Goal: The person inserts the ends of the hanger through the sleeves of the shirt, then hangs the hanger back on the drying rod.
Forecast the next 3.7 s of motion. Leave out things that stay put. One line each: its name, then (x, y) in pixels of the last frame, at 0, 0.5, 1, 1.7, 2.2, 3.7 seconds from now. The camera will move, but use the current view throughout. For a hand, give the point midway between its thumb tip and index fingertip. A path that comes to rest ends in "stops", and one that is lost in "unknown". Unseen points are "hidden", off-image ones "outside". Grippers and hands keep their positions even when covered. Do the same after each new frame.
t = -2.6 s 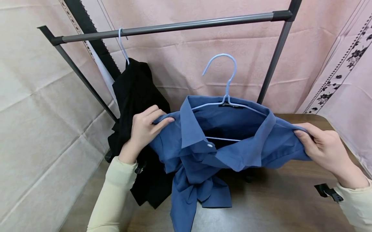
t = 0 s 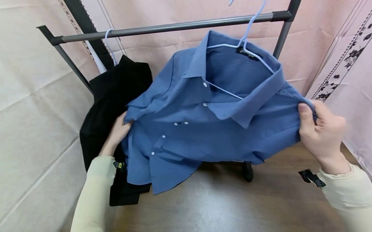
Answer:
blue button-up shirt: (206, 119) (199, 118) (195, 117) (193, 118) (192, 121) (157, 122)
light blue clothes hanger: (243, 44) (219, 44) (211, 42) (200, 41) (194, 47) (139, 50)
left hand: (133, 115) (130, 119) (140, 119) (143, 123) (142, 124) (130, 116)
right hand: (301, 103) (271, 96) (263, 93) (246, 85) (238, 91) (141, 113)

